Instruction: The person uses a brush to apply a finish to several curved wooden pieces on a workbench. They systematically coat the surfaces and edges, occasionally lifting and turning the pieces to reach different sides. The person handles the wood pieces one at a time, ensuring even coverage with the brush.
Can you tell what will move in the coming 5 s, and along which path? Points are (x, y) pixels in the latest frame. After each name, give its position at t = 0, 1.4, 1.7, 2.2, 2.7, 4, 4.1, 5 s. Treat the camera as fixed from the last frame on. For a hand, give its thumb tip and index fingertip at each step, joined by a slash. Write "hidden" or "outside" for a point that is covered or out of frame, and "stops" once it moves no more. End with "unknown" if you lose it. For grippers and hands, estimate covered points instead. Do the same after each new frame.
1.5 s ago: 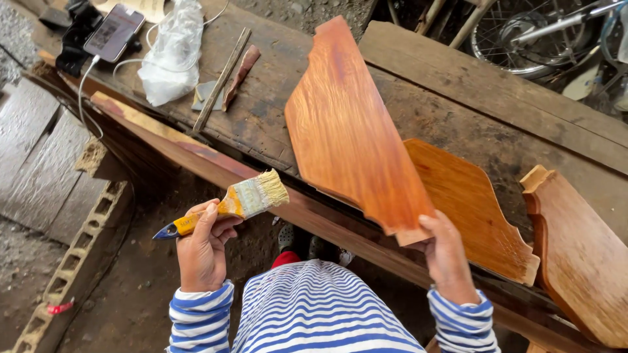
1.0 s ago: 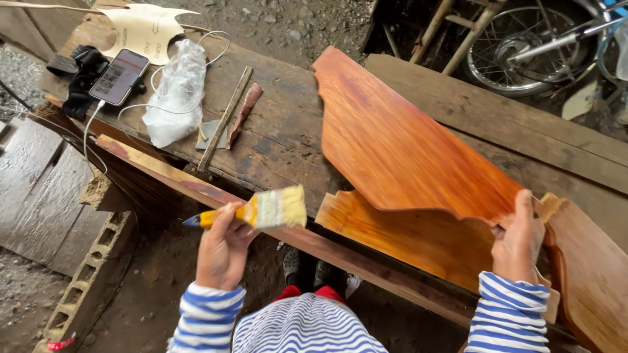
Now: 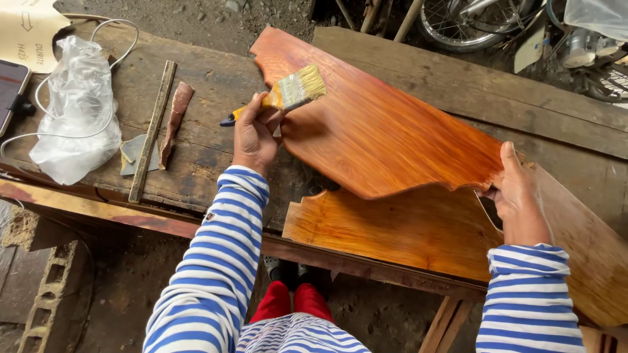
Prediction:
yellow-handled paintbrush: (277, 96) (262, 190) (253, 217) (246, 216) (261, 221) (310, 249) (318, 259) (346, 306)
reddish curved wooden panel: (373, 132) (340, 101) (338, 103) (339, 112) stops
golden-orange curved wooden panel: (402, 227) (402, 227) (402, 227) (402, 227) (402, 227) (382, 205) (379, 202) (377, 224)
left hand: (261, 97)/(261, 96) (241, 188)/(249, 185) (231, 216)/(241, 212) (226, 218)/(235, 212) (247, 218)/(251, 213) (293, 253)/(298, 249) (303, 264)/(307, 258) (339, 302)/(338, 300)
right hand: (508, 142)/(492, 156) (467, 62)/(463, 77) (462, 58)/(457, 73) (470, 85)/(472, 112) (457, 237)/(452, 236) (531, 275)/(526, 273) (527, 277)/(519, 277) (506, 313)/(484, 315)

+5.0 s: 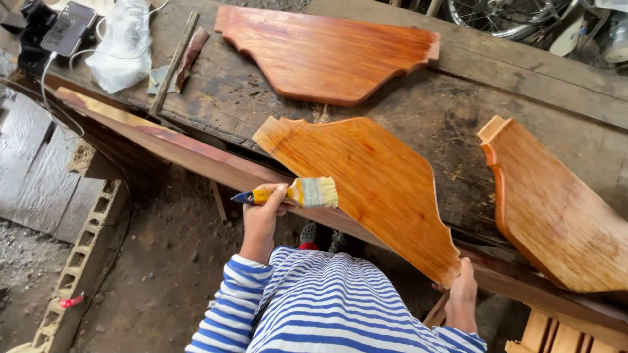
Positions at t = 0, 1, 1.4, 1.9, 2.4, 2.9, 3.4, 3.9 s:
yellow-handled paintbrush: (291, 193) (361, 203) (272, 118) (391, 194) (325, 174) (295, 141) (441, 239) (334, 117)
left hand: (284, 186)/(286, 188) (370, 209)/(369, 203) (283, 117)/(274, 120) (405, 202)/(403, 193) (323, 188)/(334, 177) (304, 141)/(302, 138) (457, 244)/(452, 239) (337, 107)/(332, 110)
right hand: (466, 258)/(447, 263) (466, 249)/(458, 261) (466, 248)/(452, 254) (466, 246)/(454, 253) (470, 246)/(455, 253) (477, 247)/(464, 256) (473, 234)/(459, 247) (471, 235)/(457, 245)

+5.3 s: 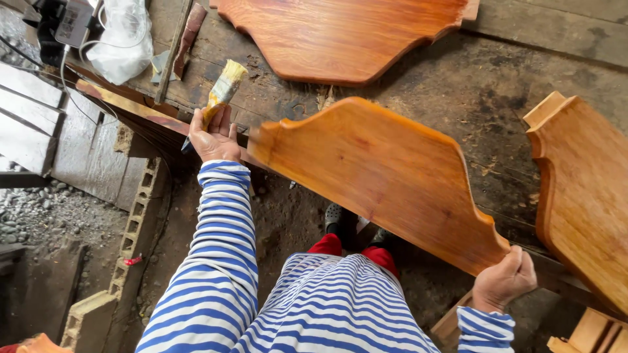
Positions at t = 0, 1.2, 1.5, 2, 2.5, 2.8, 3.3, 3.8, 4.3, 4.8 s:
yellow-handled paintbrush: (215, 102) (214, 145) (214, 142) (244, 89) (247, 72) (237, 71) (231, 68) (224, 80) (221, 85) (224, 77)
golden-orange curved wooden panel: (378, 176) (356, 174) (354, 172) (383, 155) (389, 129) (377, 127) (381, 128) (373, 128) (370, 155) (367, 154)
left hand: (199, 111)/(206, 112) (202, 152)/(210, 152) (200, 151)/(207, 149) (225, 96)/(231, 97) (231, 77)/(238, 77) (220, 76)/(225, 76) (215, 71)/(222, 71) (212, 81)/(219, 86) (212, 86)/(220, 82) (212, 78)/(219, 75)
right hand: (518, 250)/(503, 264) (501, 222)/(495, 246) (501, 222)/(490, 233) (519, 242)/(508, 233) (530, 224)/(512, 232) (517, 221)/(502, 238) (529, 229)/(529, 232) (522, 224)/(517, 217) (523, 220)/(497, 224) (519, 227)/(495, 239)

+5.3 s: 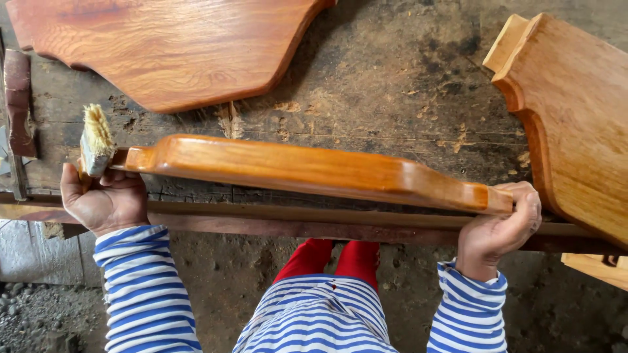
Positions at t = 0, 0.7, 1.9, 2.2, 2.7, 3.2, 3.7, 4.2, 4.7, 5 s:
yellow-handled paintbrush: (91, 160) (104, 158) (4, 190) (264, 268) outside (408, 283) (258, 348) outside outside outside
golden-orange curved wooden panel: (309, 172) (314, 179) (314, 175) (377, 174) (312, 164) (351, 170) (336, 169) (352, 176) (325, 177) (311, 178)
left hand: (71, 164)/(84, 159) (81, 163)/(95, 147) outside (236, 252)/(252, 243) outside (447, 280)/(406, 246) (336, 312)/(290, 351) outside outside (615, 284)/(620, 287)
right hand: (518, 210)/(518, 194) (546, 183)/(517, 199) (529, 195)/(522, 195) (522, 191)/(516, 192) (520, 191)/(509, 191) (515, 189)/(507, 191) (517, 189)/(509, 193) (520, 193)/(510, 195) stops

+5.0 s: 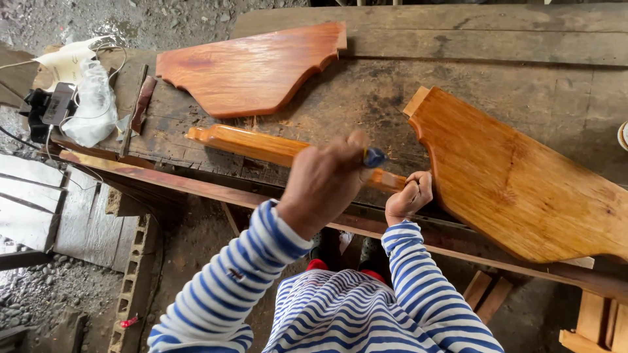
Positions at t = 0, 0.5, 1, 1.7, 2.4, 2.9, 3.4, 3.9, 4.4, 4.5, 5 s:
yellow-handled paintbrush: (371, 159) (368, 172) (382, 180) (403, 155) (282, 138) (273, 135) (144, 125) (180, 125) (130, 110) (152, 119) (127, 116)
golden-orange curved wooden panel: (285, 152) (286, 153) (290, 154) (295, 156) (311, 163) (306, 163) (307, 154) (317, 158) (319, 154) (325, 154) (332, 153)
left hand: (372, 167)/(358, 156) (376, 174)/(363, 169) (400, 177)/(392, 173) (403, 156)/(392, 148) (287, 122)/(271, 136) (278, 120)/(272, 125) (147, 110)/(153, 126) (190, 125)/(174, 126) (111, 96)/(117, 107) (135, 107)/(143, 114) (111, 105)/(120, 112)
right hand: (412, 182)/(408, 185) (412, 182)/(407, 186) (412, 182)/(407, 186) (415, 178)/(407, 185) (414, 182)/(407, 187) (411, 183)/(407, 187) (415, 182)/(409, 186) (418, 182)/(411, 188) (419, 180)/(413, 185) (422, 179)/(414, 185) (416, 182)/(417, 174)

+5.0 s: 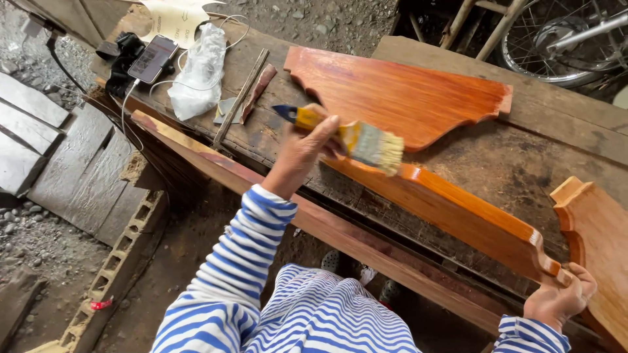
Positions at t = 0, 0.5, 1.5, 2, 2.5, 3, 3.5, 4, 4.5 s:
yellow-handled paintbrush: (345, 136) (305, 126) (308, 133) (380, 146) (326, 151) (324, 147) (308, 135) (362, 150) (504, 221)
golden-orange curved wooden panel: (451, 211) (452, 209) (454, 210) (453, 214) (451, 211) (452, 208) (450, 208) (443, 209) (466, 218)
left hand: (338, 119)/(334, 127) (307, 112)/(303, 121) (314, 124)/(306, 128) (375, 127)/(372, 134) (326, 137)/(323, 146) (327, 134)/(322, 140) (316, 129)/(301, 133) (379, 142)/(364, 151) (516, 235)/(516, 214)
right hand: (566, 279)/(572, 272) (561, 279)/(564, 272) (558, 280)/(563, 273) (562, 277)/(563, 271) (563, 279)/(563, 274) (564, 279)/(563, 274) (564, 280)/(564, 274) (562, 278)/(562, 274) (559, 271)/(550, 264)

